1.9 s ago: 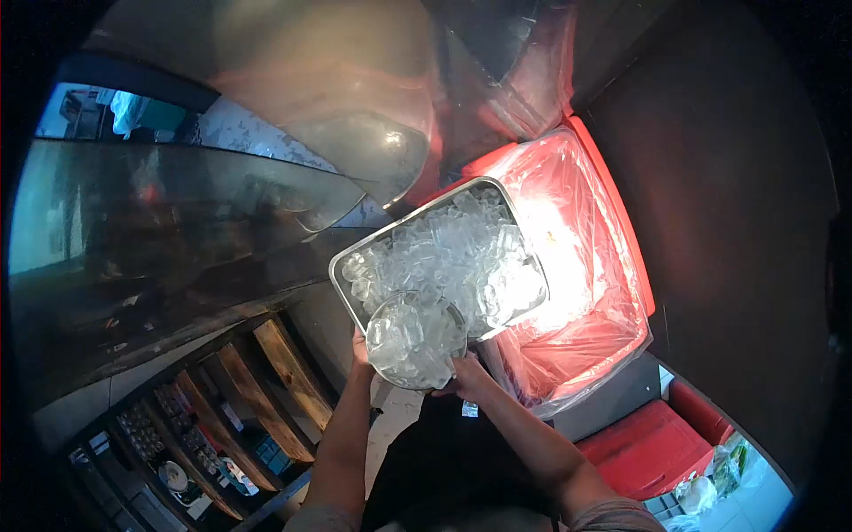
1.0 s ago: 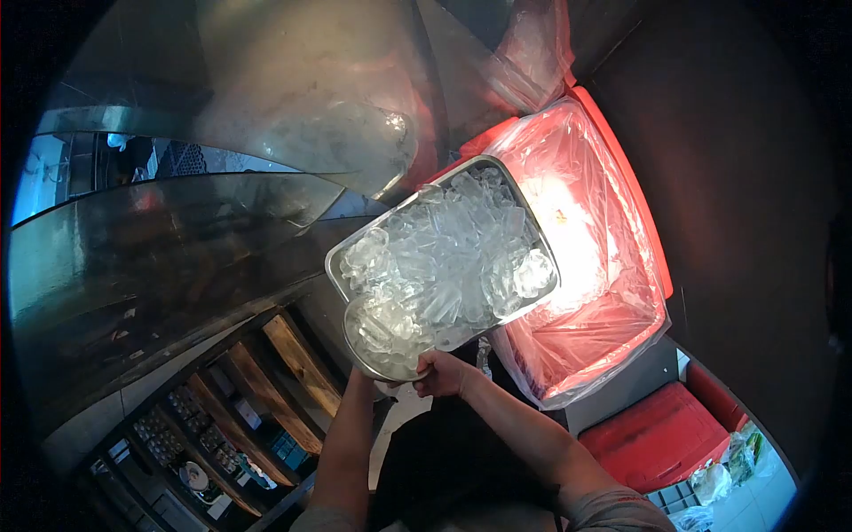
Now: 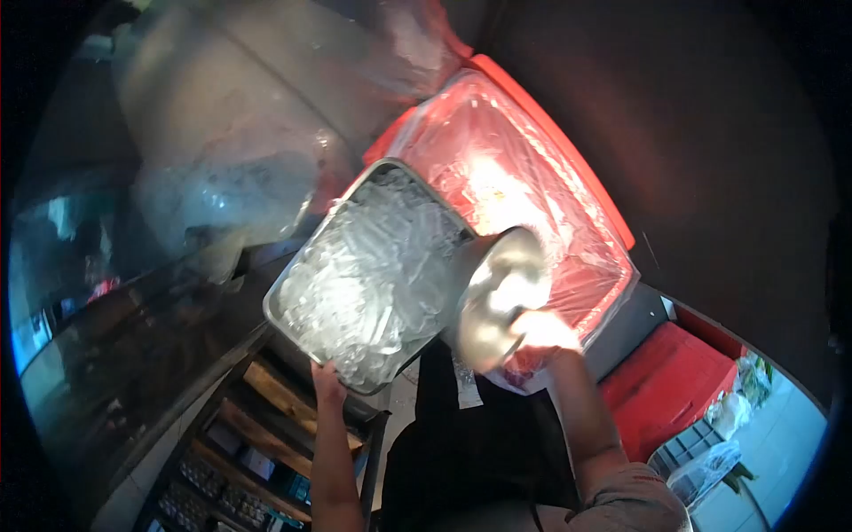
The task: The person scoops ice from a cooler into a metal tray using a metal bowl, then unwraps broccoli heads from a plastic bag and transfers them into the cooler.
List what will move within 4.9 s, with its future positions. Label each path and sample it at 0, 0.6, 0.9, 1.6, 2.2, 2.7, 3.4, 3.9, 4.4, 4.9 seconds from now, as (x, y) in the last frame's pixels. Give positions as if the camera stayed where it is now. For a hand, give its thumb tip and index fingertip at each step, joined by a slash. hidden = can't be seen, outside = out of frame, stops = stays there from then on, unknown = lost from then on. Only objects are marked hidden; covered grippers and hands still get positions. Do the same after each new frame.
rectangular metal tray: (373, 275) (373, 282) (374, 283) (375, 283) (374, 282) (379, 274) (365, 281) (368, 278) (367, 283) (399, 290)
round metal bowl: (498, 299) (505, 229) (498, 234) (481, 256) (503, 272) (549, 274) (398, 279) (405, 277) (408, 273) (430, 291)
left hand: (338, 359)/(325, 341) (337, 356)/(323, 342) (333, 356)/(324, 344) (333, 354)/(329, 345) (336, 356)/(327, 344) (339, 356)/(327, 341) (339, 358)/(326, 338) (339, 358)/(328, 337) (302, 349)/(306, 332) (305, 343)/(316, 324)
right hand: (513, 331)/(505, 327) (524, 248)/(517, 225) (515, 242)/(510, 222) (501, 263)/(490, 246) (521, 270)/(514, 257) (577, 290)/(567, 275) (444, 286)/(438, 262) (460, 264)/(454, 239) (435, 197)/(434, 191) (468, 229)/(462, 225)

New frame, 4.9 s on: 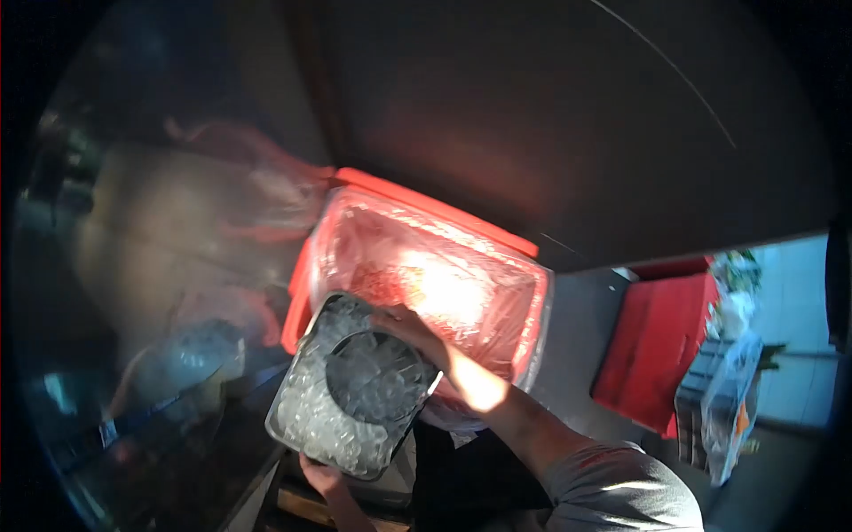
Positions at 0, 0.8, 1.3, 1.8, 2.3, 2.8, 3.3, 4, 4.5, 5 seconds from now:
rectangular metal tray: (351, 386) (510, 419) (585, 461) outside outside outside outside stops
round metal bowl: (374, 376) (532, 433) (595, 496) outside outside outside outside outside outside hidden
left hand: (305, 451)/(308, 435) (471, 387)/(474, 376) (621, 434)/(614, 427) (657, 513)/(650, 510) outside outside outside outside outside outside/(561, 530)
right hand: (372, 321)/(372, 319) (624, 404)/(606, 392) (643, 497)/(629, 485) outside outside outside outside outside outside unknown

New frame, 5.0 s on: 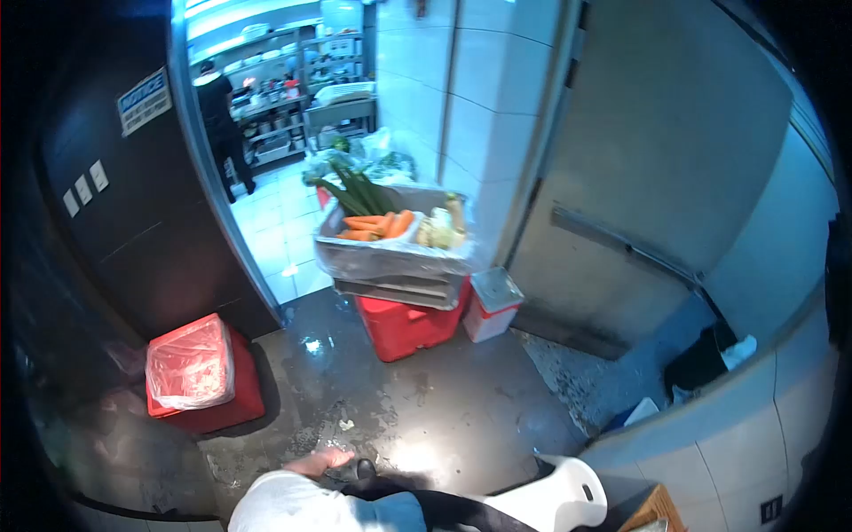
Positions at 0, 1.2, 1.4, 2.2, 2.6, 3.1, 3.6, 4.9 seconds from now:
clear plastic broccoli bag: (326, 170) (326, 170) (326, 170) (326, 170) (326, 170) (332, 165) (333, 169) (327, 119)
left hand: (347, 449)/(335, 451) (243, 439)/(245, 445) (216, 371)/(217, 377) (267, 225)/(269, 224) (302, 163)/(297, 164) (317, 149)/(311, 156) (327, 154)/(326, 158) (314, 81)/(319, 83)
right hand: (670, 511)/(685, 515) (284, 221)/(277, 214) (292, 226)/(286, 220) (297, 180)/(296, 175) (324, 182)/(325, 178) (337, 171)/(340, 168) (334, 163)/(336, 162) (318, 125)/(320, 123)

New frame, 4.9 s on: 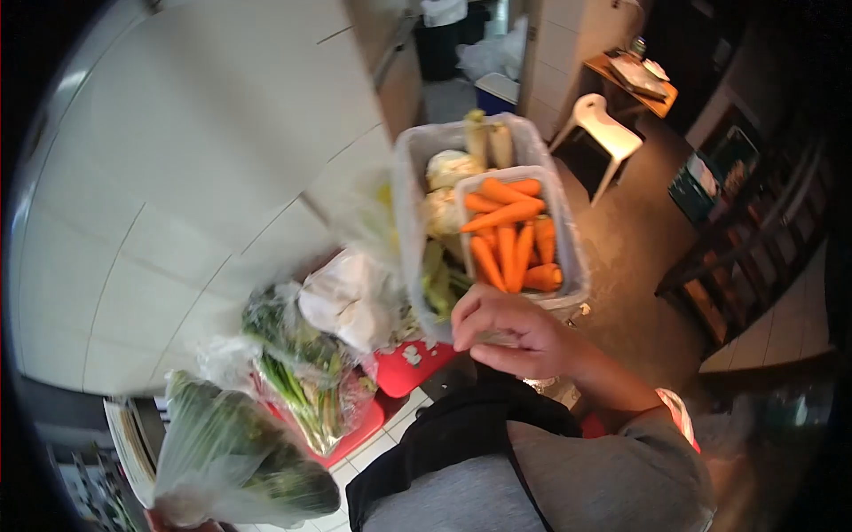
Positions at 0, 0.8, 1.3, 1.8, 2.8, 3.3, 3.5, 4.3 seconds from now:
clear plastic broccoli bag: (240, 459) (577, 116) (733, 265) (732, 395) (705, 414) (716, 419) (709, 423) (703, 424)
right hand: (482, 341)/(472, 336) (737, 310)/(742, 300) (774, 353)/(781, 347) (735, 380)/(750, 380) (690, 416)/(692, 423) (708, 443)/(708, 440) (702, 415)/(698, 415) (676, 436)/(675, 440)

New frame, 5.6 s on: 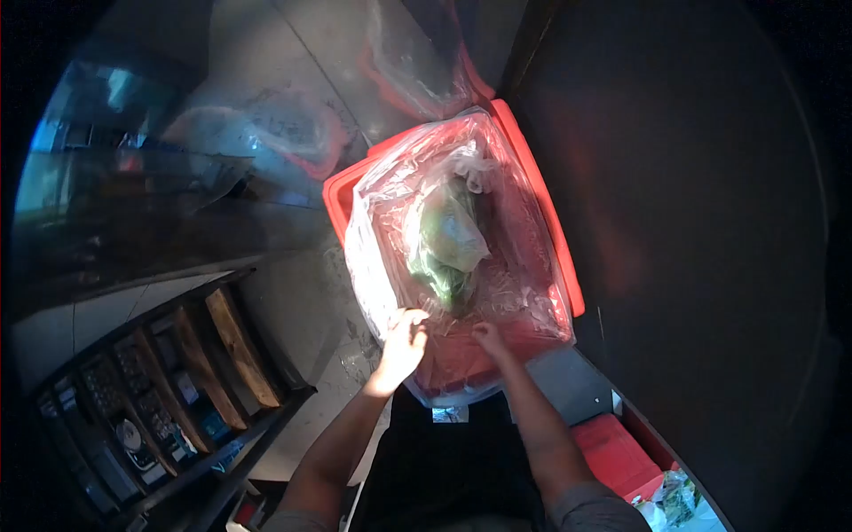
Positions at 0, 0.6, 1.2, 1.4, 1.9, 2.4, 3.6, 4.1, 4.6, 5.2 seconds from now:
clear plastic broccoli bag: (446, 239) (456, 226) (463, 235) (473, 246) (315, 238) (348, 206) hidden hidden hidden hidden
light green broccoli head: hidden hidden hidden hidden (458, 223) (433, 225) (409, 215) stops
dark green broccoli head: hidden hidden hidden hidden hidden hidden (432, 228) (432, 228) (427, 231) (411, 241)
left hand: (421, 327)/(423, 314) (451, 243)/(452, 250) (354, 233)/(361, 236) (380, 267)/(378, 265) (245, 262)/(239, 260) (356, 215)/(341, 209) unknown
right hand: (473, 329)/(473, 325) (458, 310)/(467, 307) (523, 305)/(528, 312) (522, 318)/(528, 321) (409, 349)/(404, 330) (436, 229)/(446, 208) (436, 206)/(436, 182) (424, 211)/(456, 191) (431, 251)/(435, 224) (397, 233)/(421, 225)

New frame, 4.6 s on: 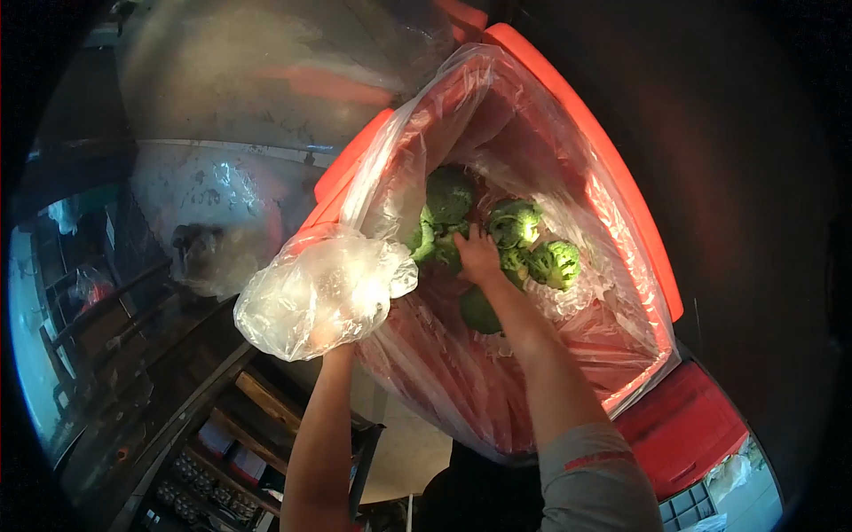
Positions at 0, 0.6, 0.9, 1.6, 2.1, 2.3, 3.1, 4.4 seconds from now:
bright green broccoli head: (555, 265) (555, 265) (555, 265) (555, 265) (555, 265) (555, 265) (504, 213) (504, 214)
leafy broccoli head: (514, 223) (514, 223) (520, 218) (472, 239) stops
dark green broccoli head: (451, 250) (434, 274) stops
small broccoli head: (515, 265) (515, 265) (515, 265) (515, 265) (515, 265) hidden hidden (513, 336)
right hand: (466, 274)/(458, 235) (412, 267)/(440, 242) (478, 239)/(488, 207) (454, 274)/(485, 262) (458, 258)/(455, 235) (471, 255)/(480, 223) (500, 239)/(517, 230) (458, 313)/(475, 288)

